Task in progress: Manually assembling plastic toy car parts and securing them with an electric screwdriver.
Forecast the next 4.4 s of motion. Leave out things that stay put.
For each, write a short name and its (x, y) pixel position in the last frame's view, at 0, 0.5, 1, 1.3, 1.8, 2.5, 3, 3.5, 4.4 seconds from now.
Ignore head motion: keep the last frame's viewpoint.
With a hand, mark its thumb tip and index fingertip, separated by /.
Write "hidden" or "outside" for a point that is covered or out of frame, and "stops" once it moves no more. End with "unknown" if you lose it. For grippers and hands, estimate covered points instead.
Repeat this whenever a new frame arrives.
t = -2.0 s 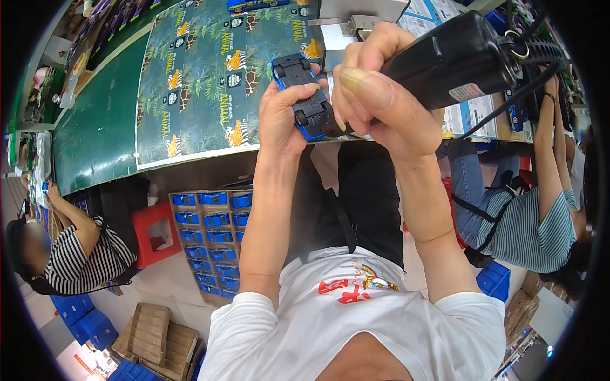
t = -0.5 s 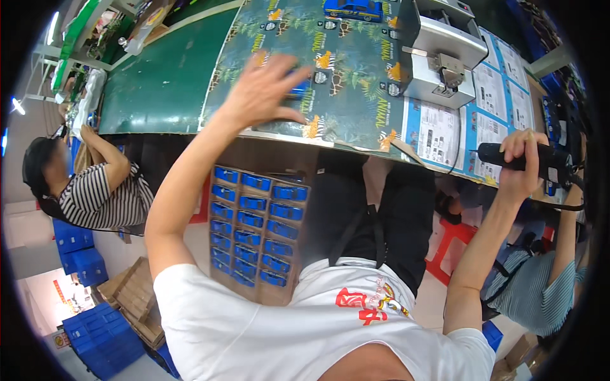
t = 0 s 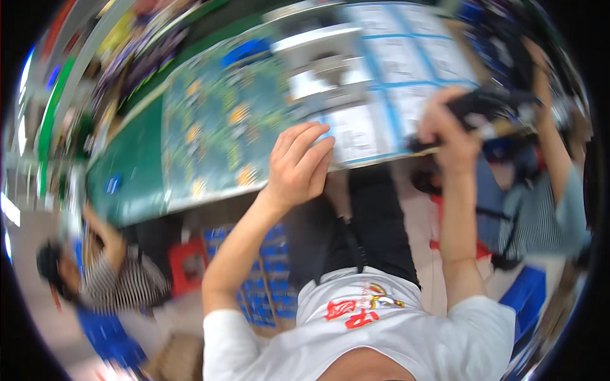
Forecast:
black electric screwdriver: (467, 112) (502, 170) (539, 164) (521, 125) (344, 31) (360, 59) (361, 78) (368, 80) (369, 60)
blue toy car: hidden (525, 107) (520, 98) (367, 146) (284, 149) (265, 162) (261, 161) (270, 167) (266, 145)
left hand: (325, 151)/(330, 140) (511, 102)/(489, 85) (466, 77)/(453, 60) (308, 121)/(334, 122) (312, 121)/(317, 118) (325, 127)/(325, 121) (327, 131)/(327, 122) (326, 128)/(324, 121) (309, 129)/(294, 107)
right hand: (431, 112)/(438, 102) (475, 214)/(489, 174) (507, 177)/(508, 159) (513, 108)/(501, 110) (286, 18)/(304, 33) (318, 49)/(317, 56) (296, 88)/(312, 88) (300, 84)/(312, 88) (336, 42)/(339, 61)

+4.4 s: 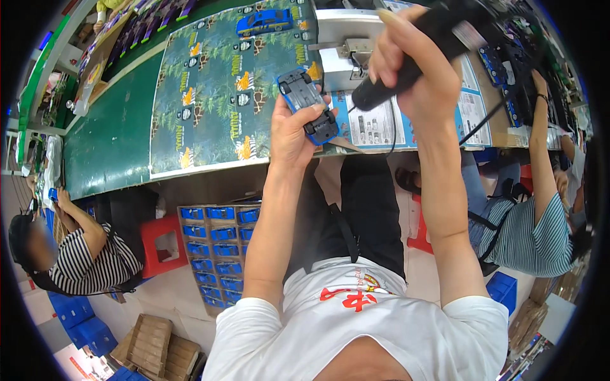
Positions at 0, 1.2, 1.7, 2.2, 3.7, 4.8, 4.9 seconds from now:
black electric screwdriver: (429, 48) (403, 95) (469, 97) (456, 87) (497, 112) (436, 27) (445, 36)
blue toy car: (308, 107) (303, 110) (287, 86) (139, 125) (160, 78) hidden hidden
blue toy car: hidden hidden hidden hidden (476, 41) (337, 134) (337, 134)
left hand: (320, 107)/(304, 83) (315, 106)/(308, 86) (319, 95)/(278, 62) (175, 149)/(144, 117) (484, 14)/(476, 5) (342, 107)/(343, 104) (343, 106)/(344, 103)
right hand: (402, 22)/(398, 40) (328, 113)/(350, 109) (459, 79)/(452, 75) (443, 69)/(440, 65) (474, 94)/(479, 96) (379, 5)/(379, 5) (399, 11)/(395, 13)

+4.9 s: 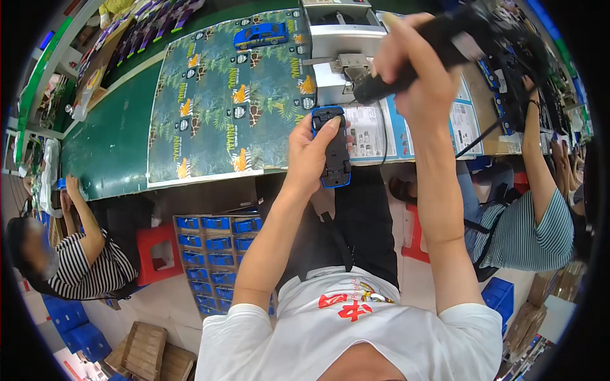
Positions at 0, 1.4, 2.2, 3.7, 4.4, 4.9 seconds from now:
black electric screwdriver: (434, 52) (434, 90) (387, 49) (410, 132) (459, 102) (477, 133)
blue toy car: (331, 147) (341, 146) (300, 136) (303, 140) (179, 127) (137, 137)
left hand: (336, 119)/(337, 117) (335, 123)/(333, 115) (307, 129)/(299, 107) (305, 130)/(307, 112) (200, 154)/(180, 104) (407, 121)/(412, 112)
right hand: (390, 28)/(386, 30) (391, 70)/(392, 76) (361, 11)/(367, 28) (343, 155)/(357, 147) (437, 86)/(436, 86) (445, 128)/(448, 126)

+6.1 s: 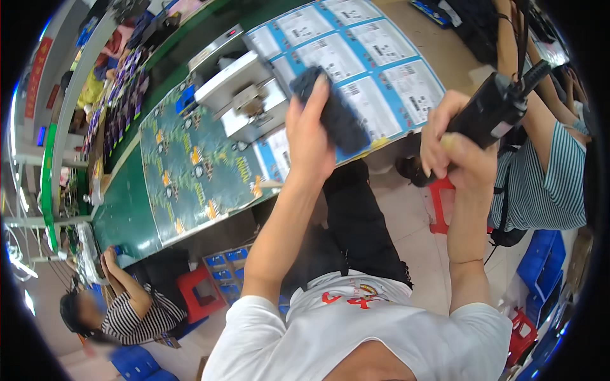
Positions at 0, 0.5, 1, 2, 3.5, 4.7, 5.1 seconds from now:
black electric screwdriver: (477, 119) (272, 89) (209, 90) (230, 117) (302, 45) (203, 79) (232, 151)
blue toy car: (331, 110) (271, 178) (274, 177) (276, 178) (243, 177) (245, 171) (245, 167)
left hand: (324, 86)/(326, 79) (263, 154)/(273, 151) (267, 151)/(275, 147) (272, 154)/(276, 144) (239, 171)/(241, 151) (252, 172)/(242, 151) (253, 164)/(242, 147)
right hand: (438, 139)/(435, 129) (239, 76)/(240, 76) (168, 93)/(187, 99) (193, 140)/(205, 134) (238, 67)/(260, 74) (169, 106)/(192, 101) (199, 171)/(213, 163)

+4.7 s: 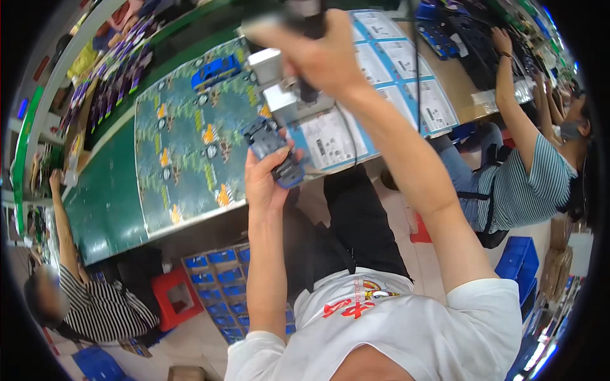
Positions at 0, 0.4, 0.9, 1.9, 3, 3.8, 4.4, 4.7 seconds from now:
black electric screwdriver: (305, 33) (356, 103) (305, 128) (404, 33) (386, 136) (303, 150) (405, 84) (403, 86)
blue toy car: (274, 152) (271, 151) (270, 151) (270, 152) (282, 151) (257, 148) (242, 147) (225, 135)
left hand: (284, 154)/(272, 132) (287, 146)/(273, 128) (255, 138)/(267, 117) (260, 140)/(271, 131) (282, 135)/(280, 128) (255, 142)/(274, 121) (206, 128)/(240, 121) (246, 150)/(227, 119)
right hand: (254, 45)/(275, 53) (297, 119)/(308, 117) (260, 177)/(281, 151) (372, 23)/(378, 37) (339, 137)/(339, 131) (267, 198)/(277, 144) (371, 74)/(377, 79) (367, 81)/(375, 81)

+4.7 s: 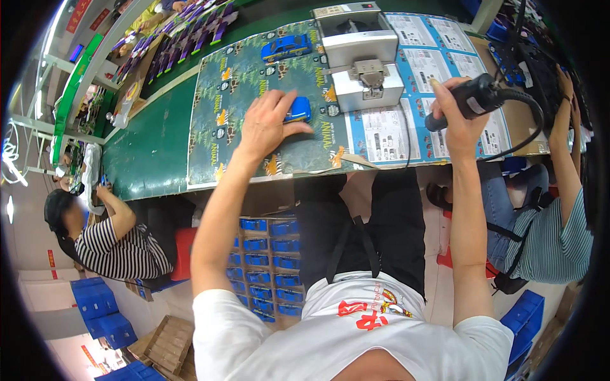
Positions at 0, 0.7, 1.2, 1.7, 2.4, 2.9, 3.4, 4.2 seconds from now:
black electric screwdriver: (467, 101) (467, 108) (472, 110) (468, 101) (454, 92) (468, 102) (475, 92) (465, 85)
blue toy car: (289, 110) (116, 174) stops
blue toy car: (286, 48) (286, 48) (286, 48) (286, 48) (286, 48) (286, 48) (264, 79) (283, 131)
left hand: (307, 128)/(294, 95) (197, 154)/(192, 156) (190, 158)/(190, 161) (184, 163)/(183, 162) (187, 161)/(186, 162) (264, 74)/(250, 59) (251, 59)/(273, 61) (247, 116)/(288, 104)
right hand: (434, 88)/(442, 90) (445, 90)/(450, 89) (455, 90)/(457, 90) (439, 90)/(448, 85) (416, 102)/(419, 107) (422, 103)/(434, 95) (441, 106)/(462, 91) (322, 171)/(315, 151)

